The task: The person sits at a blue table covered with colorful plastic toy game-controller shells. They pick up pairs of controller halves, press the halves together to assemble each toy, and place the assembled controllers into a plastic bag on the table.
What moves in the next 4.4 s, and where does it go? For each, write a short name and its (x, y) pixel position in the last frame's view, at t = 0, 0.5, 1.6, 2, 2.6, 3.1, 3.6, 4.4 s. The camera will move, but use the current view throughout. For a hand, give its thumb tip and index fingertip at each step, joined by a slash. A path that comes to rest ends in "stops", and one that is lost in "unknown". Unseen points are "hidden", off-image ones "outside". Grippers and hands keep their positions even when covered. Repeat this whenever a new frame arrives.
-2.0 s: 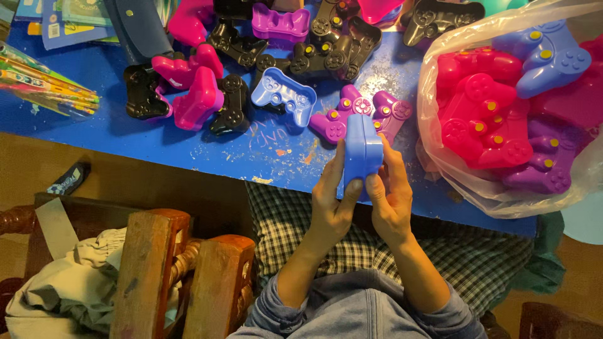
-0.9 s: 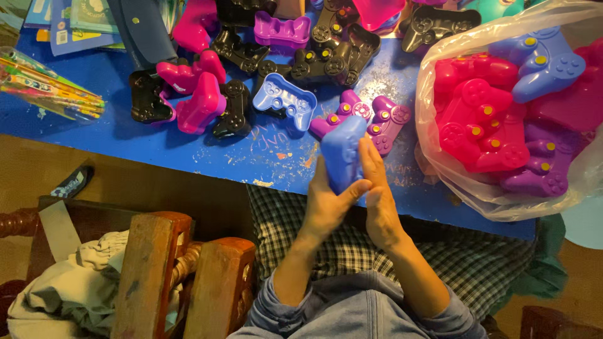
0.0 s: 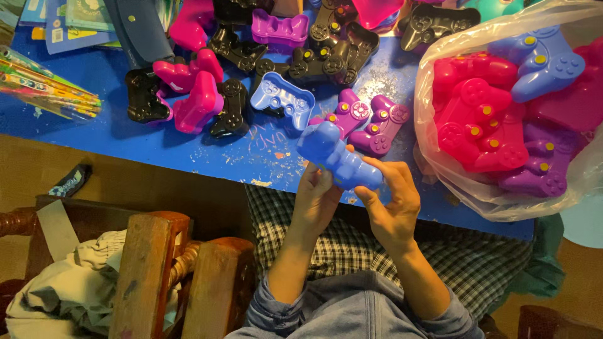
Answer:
assembled blue toy controller: (337, 158) (331, 163) (473, 124) (545, 68) (522, 56) stops
bright pink controller half: (377, 11) (377, 11) (377, 11) (377, 11) (377, 11) (377, 11) (377, 11) outside
left hand: (327, 172)/(336, 146) (325, 172)/(328, 138) (346, 187)/(337, 149) (348, 179)/(347, 152) (341, 166)/(343, 146) (329, 159)/(330, 142) (316, 144)/(308, 121) (365, 93)/(366, 79)
right hand: (353, 188)/(366, 161) (343, 192)/(357, 162) (471, 179)/(491, 163) (523, 133)/(542, 108) (490, 134)/(511, 113) (388, 163)/(388, 152) (354, 97)/(360, 71) outside

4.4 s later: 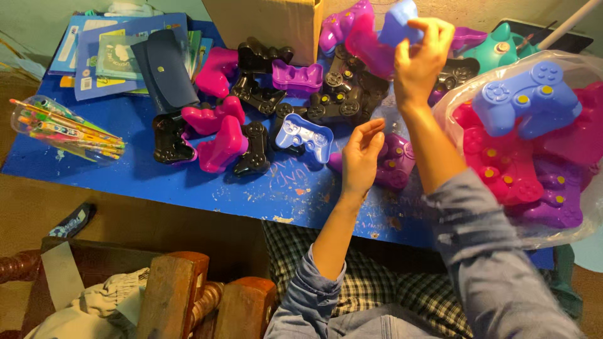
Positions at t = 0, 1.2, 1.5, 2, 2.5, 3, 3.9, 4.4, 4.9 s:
plain blue controller back half: hidden (380, 191) (362, 200) (355, 203) (357, 206) (341, 189) (331, 188) (348, 196) (327, 194)
blue controller front half with yellow sticks: (400, 24) (393, 190) (406, 199) (416, 199) (415, 203) (443, 206) (402, 201) (389, 200) (432, 195)
bright pink controller half: (369, 46) (350, 79) stops
left hand: (381, 133)/(381, 119) (382, 208)/(375, 179) (337, 188)/(366, 182) (327, 191)/(362, 182) (327, 194)/(365, 187) (348, 201)/(331, 173) (338, 199)/(326, 172) (345, 193)/(337, 170) (307, 184)/(336, 175)
right hand: (405, 33)/(412, 13) (386, 216)/(400, 180) (429, 205)/(404, 186) (448, 195)/(412, 184) (448, 199)/(408, 188) (414, 229)/(440, 198) (388, 220)/(408, 181) (400, 210)/(390, 184) (425, 213)/(430, 187)

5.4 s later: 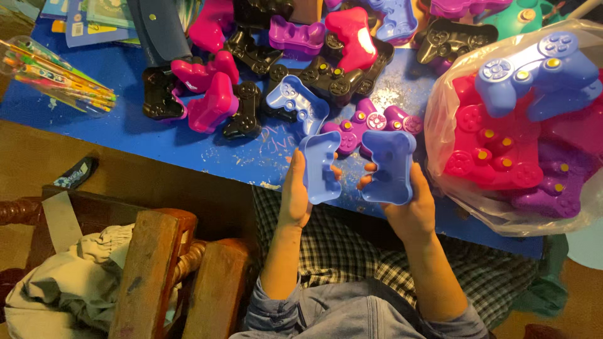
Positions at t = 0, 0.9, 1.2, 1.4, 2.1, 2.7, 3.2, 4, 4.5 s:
plain blue controller back half: (320, 167) (328, 156) (331, 160) (336, 161) (340, 154) (322, 162) (323, 166) (355, 166) (358, 165)
blue controller front half with yellow sticks: (388, 167) (384, 172) (386, 172) (384, 172) (387, 170) (398, 164) (398, 167) (374, 167) (373, 167)
left hand: (293, 152)/(326, 149) (332, 175)/(308, 136) (347, 182)/(304, 139) (350, 184)/(310, 142) (349, 183)/(312, 136) (296, 155)/(326, 144) (314, 165)/(339, 153) (354, 185)/(337, 150) (357, 186)/(350, 152)
right hand: (416, 163)/(380, 152) (401, 188)/(387, 152) (395, 193)/(395, 148) (391, 192)/(395, 148) (369, 197)/(423, 152) (430, 162)/(391, 154) (430, 169)/(399, 155) (366, 199)/(390, 154) (365, 204)/(388, 158)

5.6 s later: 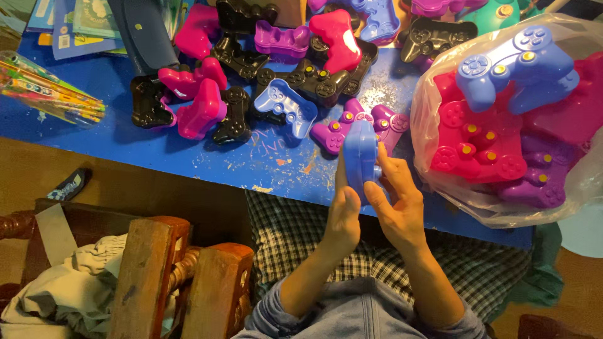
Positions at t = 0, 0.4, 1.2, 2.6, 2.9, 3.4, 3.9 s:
plain blue controller back half: (353, 160) (357, 166) (350, 164) (328, 181) (332, 172) (336, 167) (341, 166)
blue controller front half with yellow sticks: (367, 160) (368, 166) (366, 165) (337, 175) (343, 163) (370, 163) (370, 164)
left hand: (347, 195)/(343, 146) (350, 177)/(344, 143) (341, 173)/(341, 143) (324, 185)/(336, 147) (312, 170)/(334, 146) (328, 171)/(329, 147) (303, 145)/(293, 126)
right hand: (366, 186)/(376, 150) (365, 186)/(378, 149) (361, 183)/(374, 146) (357, 194)/(366, 169) (361, 183)/(371, 153) (369, 182)/(364, 163) (376, 180)/(362, 165)

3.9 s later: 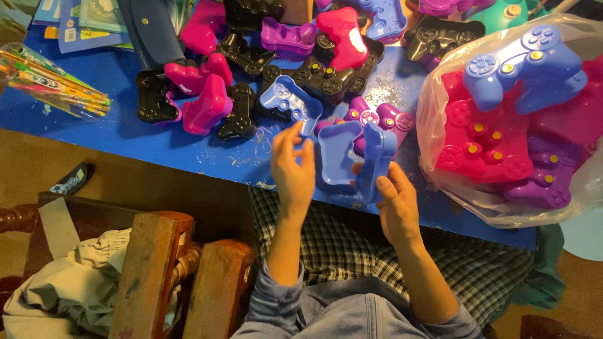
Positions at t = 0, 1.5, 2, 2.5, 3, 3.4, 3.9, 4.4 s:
plain blue controller back half: (337, 153) (337, 153) (337, 153) (337, 163) (350, 164) (358, 170) (310, 162) (344, 173)
blue controller front half with yellow sticks: (376, 162) (388, 111) stops
blue controller front half with yellow sticks: (291, 103) (309, 145) (415, 158) (408, 164) (352, 167) (379, 176) (376, 177) (381, 168)
left hand: (308, 142)/(298, 123) (302, 164)/(289, 144) (358, 166)/(328, 134) (319, 152)/(325, 139) (326, 164)/(326, 135) (319, 170)/(332, 144) (295, 161)/(305, 147) (317, 169)/(324, 146)
right hand: (381, 178)/(366, 163) (344, 170)/(361, 134) (397, 161)/(397, 145) (418, 170)/(406, 146) (363, 194)/(352, 165) (375, 187)/(384, 168) (373, 193)/(379, 173) (421, 166)/(406, 157)

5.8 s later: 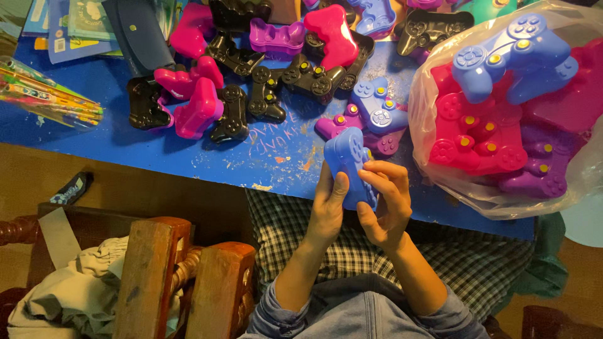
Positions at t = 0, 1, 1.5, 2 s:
plain blue controller back half: (341, 170) (343, 170) (328, 167) (323, 162)
blue controller front half with yellow sticks: (354, 167) (356, 166) (340, 163) (335, 158)
left hand: (339, 175)/(348, 148) (332, 174)/(356, 161) (321, 172)/(328, 147) (320, 165)/(324, 139)
right hand: (359, 201)/(365, 172) (361, 199)/(369, 171) (335, 193)/(354, 150) (339, 186)/(348, 147)

